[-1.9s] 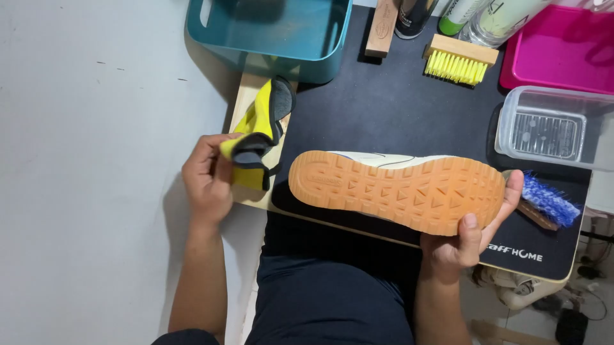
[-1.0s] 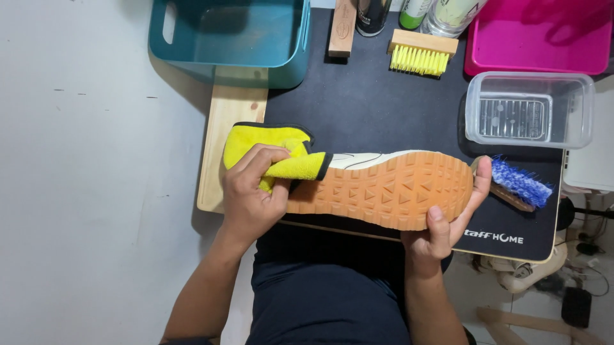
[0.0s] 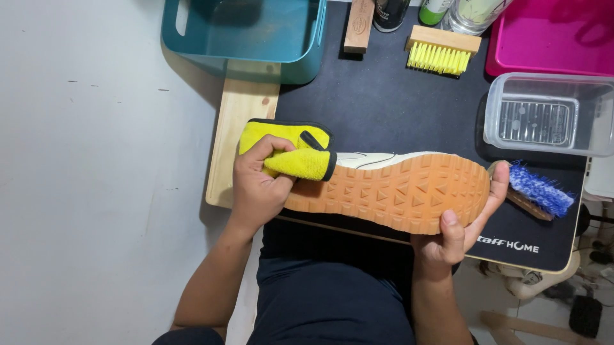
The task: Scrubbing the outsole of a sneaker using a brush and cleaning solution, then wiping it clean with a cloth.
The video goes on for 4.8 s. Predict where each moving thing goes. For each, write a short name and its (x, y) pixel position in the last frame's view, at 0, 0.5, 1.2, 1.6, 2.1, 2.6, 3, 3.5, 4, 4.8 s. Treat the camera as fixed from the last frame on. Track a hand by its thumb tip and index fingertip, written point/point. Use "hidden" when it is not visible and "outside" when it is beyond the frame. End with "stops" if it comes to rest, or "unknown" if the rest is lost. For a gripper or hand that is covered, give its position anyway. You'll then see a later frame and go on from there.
white sneaker with orange gum sole: (382, 189) (380, 190) (383, 190) (372, 199) (359, 198) (353, 201) (357, 195) (371, 185) (366, 175) (364, 173)
yellow and grey microfiber cloth: (286, 150) (212, 126) (266, 134) stops
left hand: (295, 167)/(296, 156) (180, 137)/(161, 126) (344, 225)/(333, 155) (323, 221)/(309, 176) (326, 232)/(299, 179) (324, 233)/(294, 181) (323, 230)/(292, 174) (339, 227)/(303, 176) (335, 220)/(299, 171) (330, 201)/(309, 150)
right hand: (451, 214)/(503, 167) (451, 213)/(502, 165) (452, 212)/(504, 165) (447, 213)/(491, 162) (454, 193)/(457, 158) (470, 193)/(454, 161) (471, 190)/(454, 159) (468, 192)/(480, 155) (576, 242)/outside (535, 209)/(583, 213)

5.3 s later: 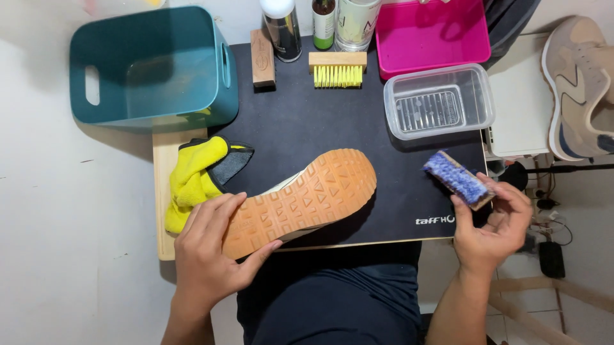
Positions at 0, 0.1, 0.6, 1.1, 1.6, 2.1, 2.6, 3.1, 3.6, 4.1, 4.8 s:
white sneaker with orange gum sole: (297, 203) (290, 208) (282, 212) (283, 211) (285, 202) (286, 203) (287, 204) (289, 205) (288, 205) (288, 205) (282, 215)
wooden brush with blue bristles: (459, 180) (477, 181) (505, 180) (444, 101) (427, 106) (467, 88) (461, 85) (460, 87) (463, 90) (454, 92) (470, 88)
left hand: (279, 242)/(242, 198) (279, 245)/(237, 203) (262, 258)/(216, 211) (258, 254)/(216, 210) (262, 243)/(221, 198) (263, 242)/(220, 199) (264, 244)/(221, 203) (265, 246)/(223, 204) (264, 246)/(222, 203) (263, 245)/(221, 203) (272, 271)/(190, 226)
right hand: (458, 194)/(496, 189) (475, 197)/(526, 185) (529, 197)/(531, 157) (448, 117)/(453, 69) (440, 112)/(426, 87) (469, 104)/(494, 69) (457, 101)/(496, 75) (453, 105)/(496, 78) (467, 100)/(493, 73) (457, 104)/(486, 76) (463, 95)/(485, 66)

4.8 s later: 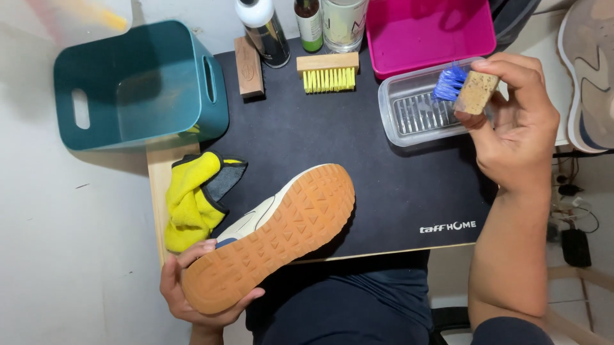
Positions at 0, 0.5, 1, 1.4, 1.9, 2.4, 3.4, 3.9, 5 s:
white sneaker with orange gum sole: (271, 236) (270, 237) (267, 236) (266, 236) (251, 240) (246, 257) (242, 249) (243, 249) (243, 244)
wooden brush with blue bristles: (467, 89) (457, 97) (439, 107) (439, 108) (442, 110) (264, 303) (262, 257) (245, 303) (227, 314)
left hand: (263, 294)/(171, 258) (262, 294)/(185, 251) (266, 293)/(198, 259) (267, 294)/(196, 261) (264, 293)/(191, 272) (258, 306)/(188, 286) (252, 307)/(189, 279) (233, 312)/(191, 277) (226, 302)/(190, 276)
right hand: (456, 102)/(479, 69) (460, 101)/(468, 83) (427, 112)/(444, 90) (431, 112)/(445, 89) (447, 114)/(451, 97) (262, 329)/(258, 288) (254, 267)/(264, 238) (242, 325)/(239, 286) (218, 328)/(214, 300)

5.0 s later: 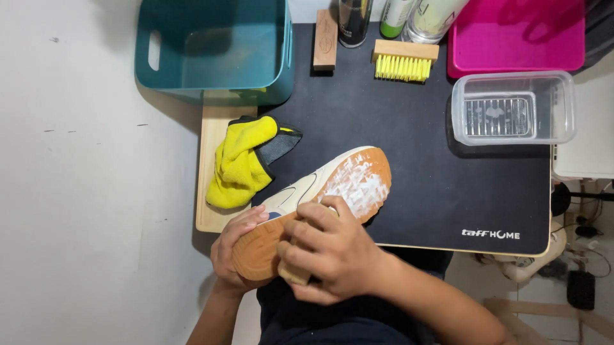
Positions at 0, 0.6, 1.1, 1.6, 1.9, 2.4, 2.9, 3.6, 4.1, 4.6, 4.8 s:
white sneaker with orange gum sole: (307, 206) (312, 209) (316, 207) (312, 206) (311, 204) (306, 207) (305, 204) (314, 205) stops
wooden brush with blue bristles: (296, 265) (380, 191) (337, 271) (369, 188) (326, 245) (366, 167) (345, 187) (384, 192) (332, 238) (320, 256) (378, 180)
left hand: (283, 258)/(254, 226) (297, 263)/(257, 222) (296, 260)/(257, 220) (296, 261)/(257, 219) (293, 262)/(256, 221) (296, 261)/(253, 219) (297, 257)/(258, 219) (301, 252)/(261, 220) stops
right hand: (286, 277)/(284, 250) (368, 194)/(379, 175) (326, 284)/(330, 256) (352, 190)/(367, 170) (319, 260)/(319, 232) (352, 167)/(365, 154) (328, 191)/(343, 173) (368, 190)/(382, 179) (316, 237)/(330, 222) (306, 262)/(311, 243) (362, 175)/(373, 166)

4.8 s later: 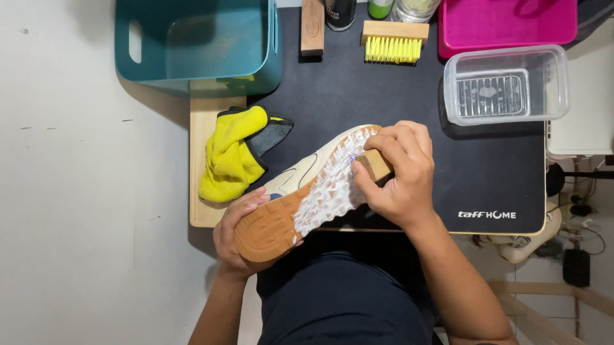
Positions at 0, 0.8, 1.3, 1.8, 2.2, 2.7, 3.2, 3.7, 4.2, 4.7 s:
white sneaker with orange gum sole: (309, 191) (324, 194) (318, 187) (316, 182) (318, 180) (321, 177) (321, 182) (304, 207) (311, 207) (310, 208)
wooden brush with blue bristles: (371, 165) (403, 218) (452, 213) (436, 224) (412, 226) (452, 202) (448, 210) (429, 202) (400, 191) (436, 189)
left hand: (297, 242)/(257, 209) (293, 234)/(268, 170) (275, 206)/(262, 135) (271, 173)/(271, 120) (276, 167)/(277, 116) (277, 163)/(281, 110) (288, 178)/(264, 129) (259, 237)/(226, 189) (265, 234)/(239, 204) (270, 243)/(238, 205)
right hand: (354, 160)/(366, 151) (384, 223)/(395, 203) (451, 229)/(443, 204) (423, 238)/(423, 214) (399, 237)/(400, 215) (456, 211)/(442, 193) (449, 218)/(439, 201) (427, 205)/(420, 191) (388, 184)/(398, 176) (434, 192)/(430, 181)

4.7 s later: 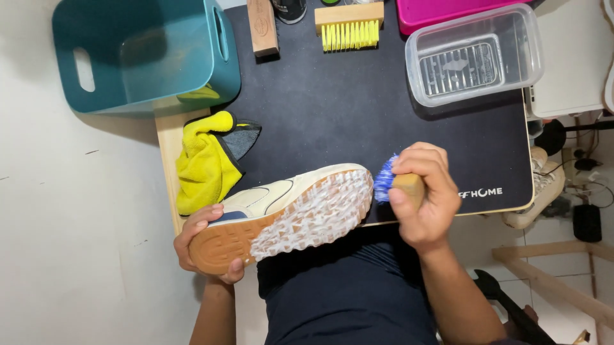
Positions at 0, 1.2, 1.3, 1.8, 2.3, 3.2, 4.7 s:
white sneaker with orange gum sole: (281, 217) (296, 215) (299, 214) (302, 212) (299, 211) (294, 214) (300, 193)
wooden brush with blue bristles: (400, 184) (440, 181) (439, 181) (315, 277) (302, 239) (338, 222) (447, 180)
left hand: (242, 260)/(204, 226) (275, 273)/(227, 240) (276, 272)/(236, 229) (277, 267)/(252, 234) (267, 267)/(251, 236) (274, 264)/(248, 235) (259, 246)/(256, 192)
right hand: (395, 189)/(395, 175) (460, 194)/(439, 174) (459, 193)/(436, 173) (303, 311)/(305, 275) (270, 281)/(273, 263) (325, 238)/(333, 217) (476, 185)/(444, 171)

